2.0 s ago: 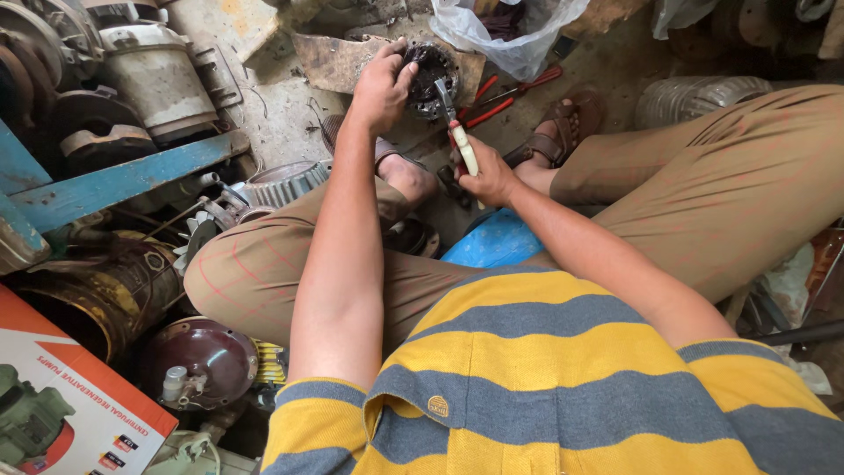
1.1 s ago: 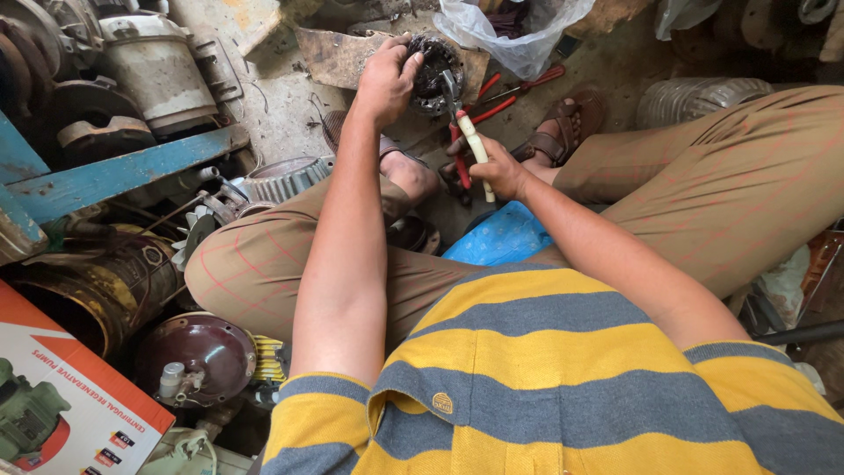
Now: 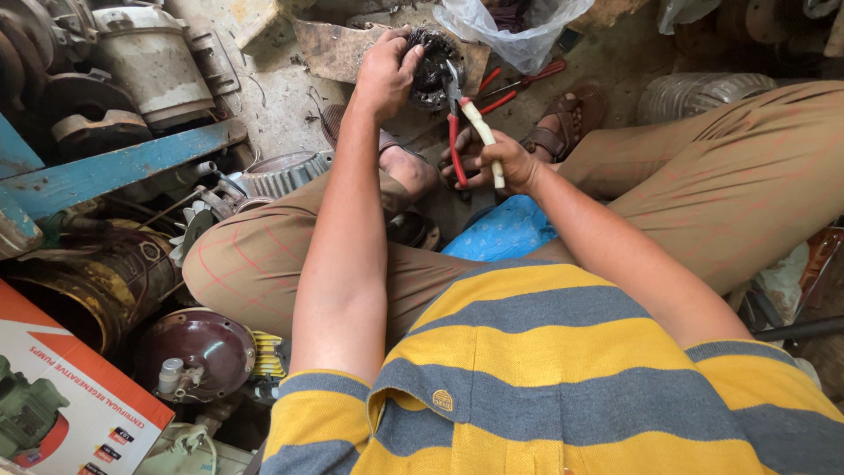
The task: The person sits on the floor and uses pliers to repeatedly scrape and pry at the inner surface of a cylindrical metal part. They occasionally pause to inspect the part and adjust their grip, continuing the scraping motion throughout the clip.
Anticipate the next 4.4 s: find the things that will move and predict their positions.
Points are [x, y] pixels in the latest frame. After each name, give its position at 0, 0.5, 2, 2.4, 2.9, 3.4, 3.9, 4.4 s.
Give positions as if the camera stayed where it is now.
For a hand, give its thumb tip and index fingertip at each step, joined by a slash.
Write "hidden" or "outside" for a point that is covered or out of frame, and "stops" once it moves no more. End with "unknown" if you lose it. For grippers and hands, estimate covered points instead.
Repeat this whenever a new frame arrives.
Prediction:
pliers with red and cream handles: [462, 111] [453, 127] [456, 168] stops
bundle of dark copper wire: hidden hidden [457, 48] [460, 45] [505, 24] [515, 30] [479, 43] [505, 92]
left hand: [420, 47]/[412, 50] [424, 50]/[412, 47] outside outside/[471, 35] outside/[448, 10] [516, 46]/[490, 31] [499, 68]/[475, 18] [537, 124]/[521, 106]
right hand: [480, 159]/[461, 144] [466, 137]/[462, 135] [450, 77]/[452, 56] [476, 86]/[448, 55] [514, 34]/[504, 28] [519, 43]/[509, 28] [476, 60]/[478, 29] [470, 87]/[500, 63]

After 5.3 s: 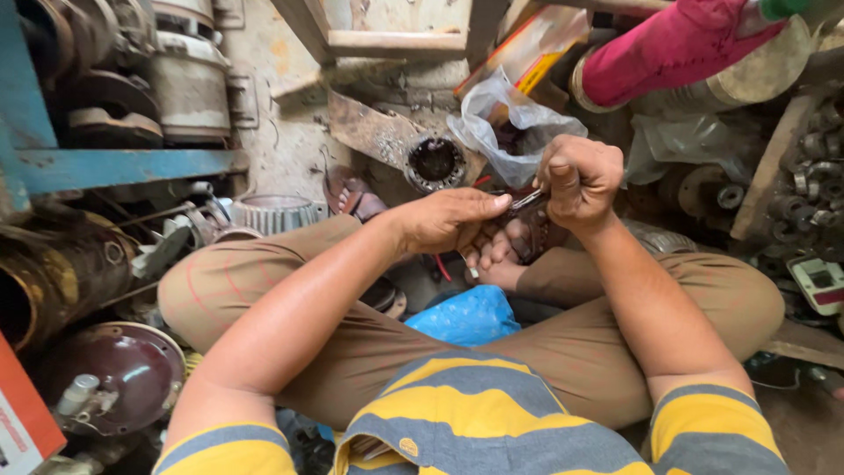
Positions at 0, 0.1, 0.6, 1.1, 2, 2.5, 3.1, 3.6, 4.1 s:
pliers with red and cream handles: [452, 264] [452, 264] [452, 264] [452, 264] [452, 264] [452, 264] [452, 264] [452, 245] [471, 195]
bundle of dark copper wire: [525, 202] [525, 205] [504, 147] [514, 210] [493, 228] [506, 181] [517, 141] [517, 141] hidden
left hand: [502, 196]/[513, 235] [502, 206]/[516, 232] [498, 200]/[486, 182] [507, 198]/[496, 220] [501, 250]/[504, 210] [438, 117]/[424, 112] [446, 163]/[439, 185] [419, 164]/[399, 163] [437, 108]/[434, 108]
right hand: [556, 158]/[553, 177] [543, 166]/[547, 185] [510, 131]/[523, 160] [492, 224]/[535, 204] [514, 242]/[494, 209] unknown

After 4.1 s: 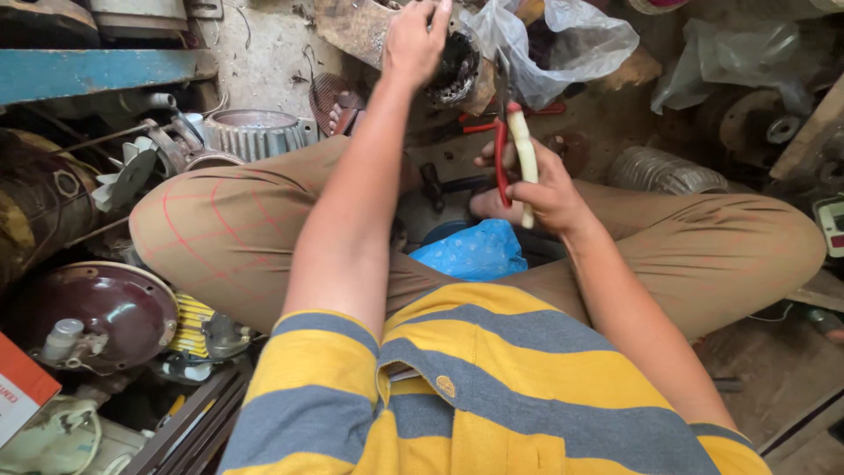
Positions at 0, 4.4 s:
pliers with red and cream handles: [510, 121] [499, 97]
right hand: [518, 195]/[504, 163] [479, 172]/[475, 157]

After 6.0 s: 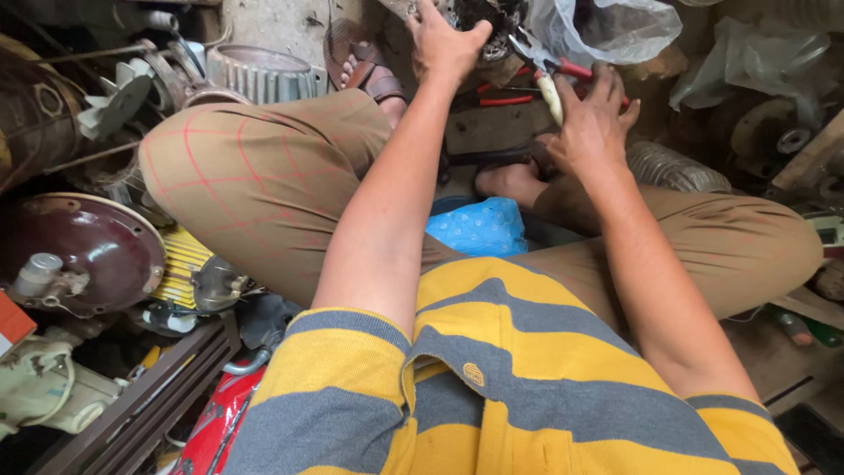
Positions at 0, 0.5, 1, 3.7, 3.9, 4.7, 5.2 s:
cylindrical metal motor stator: [480, 26] [490, 24] [499, 21] hidden [495, 13] [476, 17] [472, 20]
pliers with red and cream handles: [549, 71] [540, 83] [532, 88] [485, 110] [484, 96] [478, 108] [504, 59]
right hand: [543, 145]/[559, 78] [547, 138]/[579, 78] [547, 131]/[547, 99] [468, 145]/[491, 121] [472, 140]/[505, 110] [463, 135]/[475, 110] [490, 40]/[492, 41]

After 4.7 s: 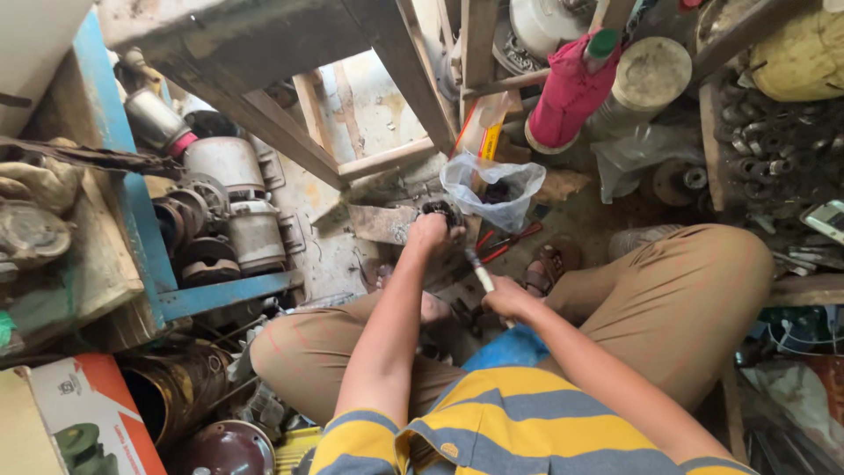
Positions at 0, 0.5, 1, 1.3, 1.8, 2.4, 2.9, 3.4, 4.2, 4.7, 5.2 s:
cylindrical metal motor stator: [442, 220] [440, 223] [437, 227] [435, 227] [433, 233] [433, 235] [445, 228] [454, 220] [458, 223] [462, 221] [453, 218]
pliers with red and cream handles: [479, 269] [470, 232] [468, 234] [466, 234] [470, 233] [480, 230] [490, 258] [501, 247] [501, 257] [532, 268] [522, 255]
left hand: [469, 229]/[446, 226] [469, 228]/[450, 233] [461, 236]/[450, 239] [460, 237]/[449, 243] [456, 238]/[450, 242] [464, 244]/[451, 250] [449, 256]/[422, 195] [473, 249]/[430, 189] [473, 260]/[433, 201] [478, 249]/[434, 193] [468, 236]/[431, 190]
right hand: [476, 292]/[479, 272] [453, 227]/[459, 227] [447, 238]/[456, 241] [444, 241]/[456, 240] [447, 245]/[459, 236] [459, 251]/[474, 234] [511, 286]/[502, 262] [528, 266]/[515, 252] [523, 276]/[510, 269] [547, 283]/[532, 259] [469, 245]/[456, 223]

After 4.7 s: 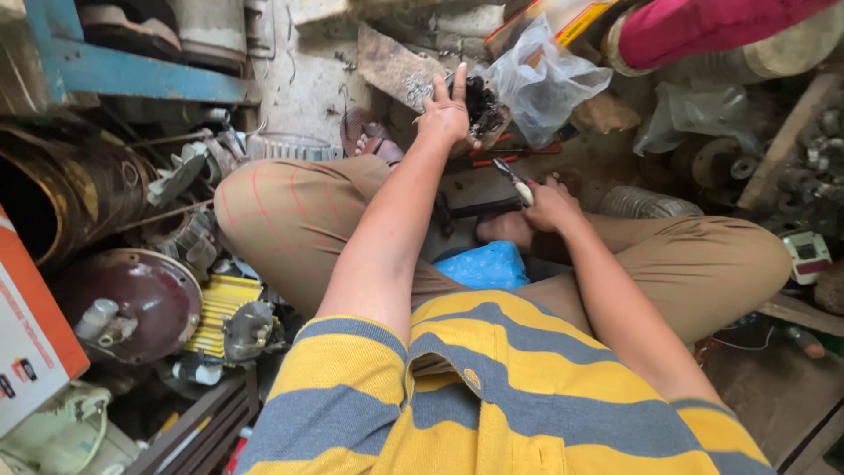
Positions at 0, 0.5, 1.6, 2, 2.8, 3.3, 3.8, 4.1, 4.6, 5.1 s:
cylindrical metal motor stator: [477, 108] [468, 100] [470, 92] [474, 111] stops
bundle of dark copper wire: hidden hidden [575, 110] [528, 138] [523, 147] [518, 148] [525, 158] [539, 157] [533, 164] [552, 183]
left hand: [480, 147]/[461, 58] [475, 128]/[458, 51] [491, 126]/[459, 58] [509, 130]/[530, 131] [506, 140]/[518, 144] [508, 128]/[518, 140] [512, 146]/[524, 155] [525, 161]/[525, 169] [504, 134]/[520, 148] [543, 167]/[530, 178]
right hand: [526, 208]/[522, 177] [480, 140]/[476, 108] [574, 131]/[577, 133] [534, 158]/[547, 149] [496, 198]/[537, 160] [537, 165]/[529, 152] [545, 168]/[535, 167] [540, 185]/[541, 174] [554, 163]/[546, 159] [558, 193]/[562, 168]

